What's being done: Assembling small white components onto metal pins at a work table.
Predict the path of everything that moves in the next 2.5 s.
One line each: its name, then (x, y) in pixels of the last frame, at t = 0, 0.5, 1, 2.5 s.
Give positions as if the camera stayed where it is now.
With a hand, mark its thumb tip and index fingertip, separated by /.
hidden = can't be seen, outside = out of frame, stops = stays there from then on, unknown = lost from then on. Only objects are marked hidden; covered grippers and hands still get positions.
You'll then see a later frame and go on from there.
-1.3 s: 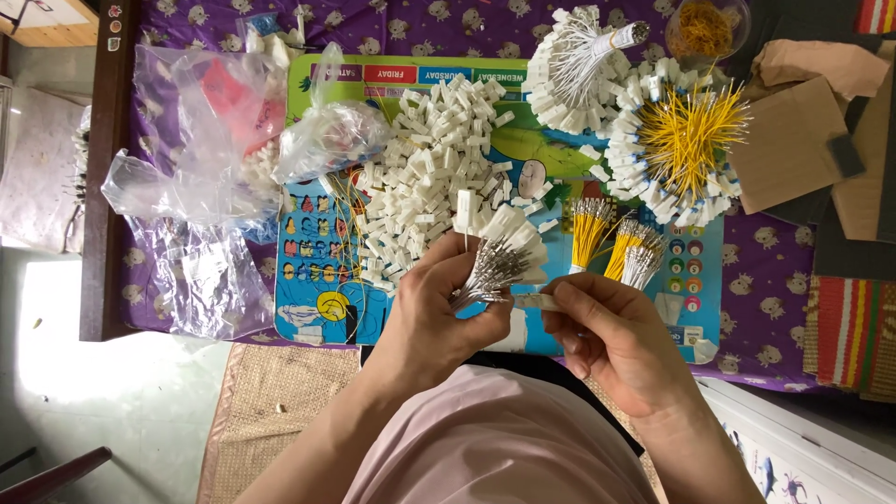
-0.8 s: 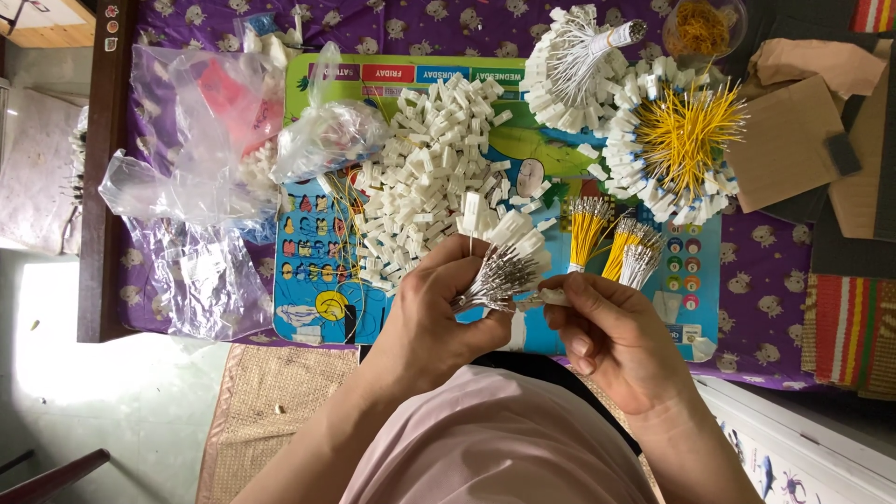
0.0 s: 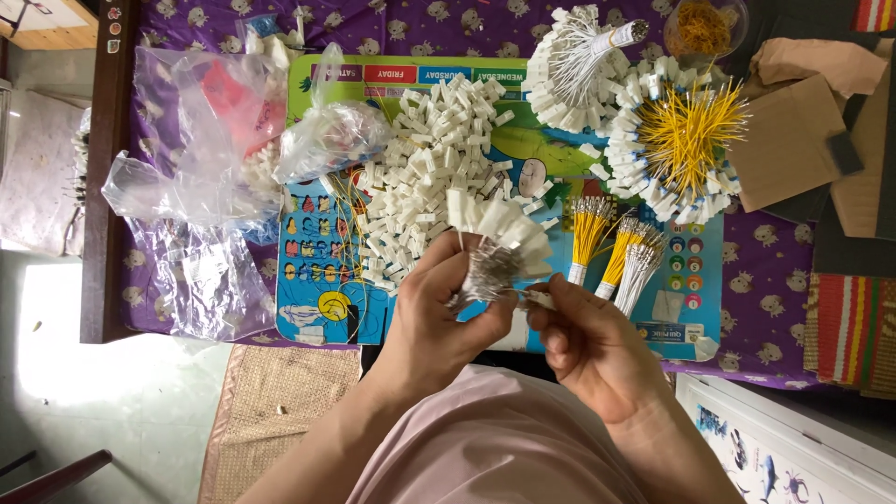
bundle of wires with metal pins and white connectors: (496, 252) (495, 244) (515, 248) (413, 222)
left hand: (506, 295)/(499, 293) (505, 284)/(499, 285) (506, 297)/(490, 290) (423, 240)/(421, 251)
right hand: (562, 287)/(536, 295) (556, 285)/(534, 289) (562, 273)/(535, 287) (535, 210)/(521, 216)

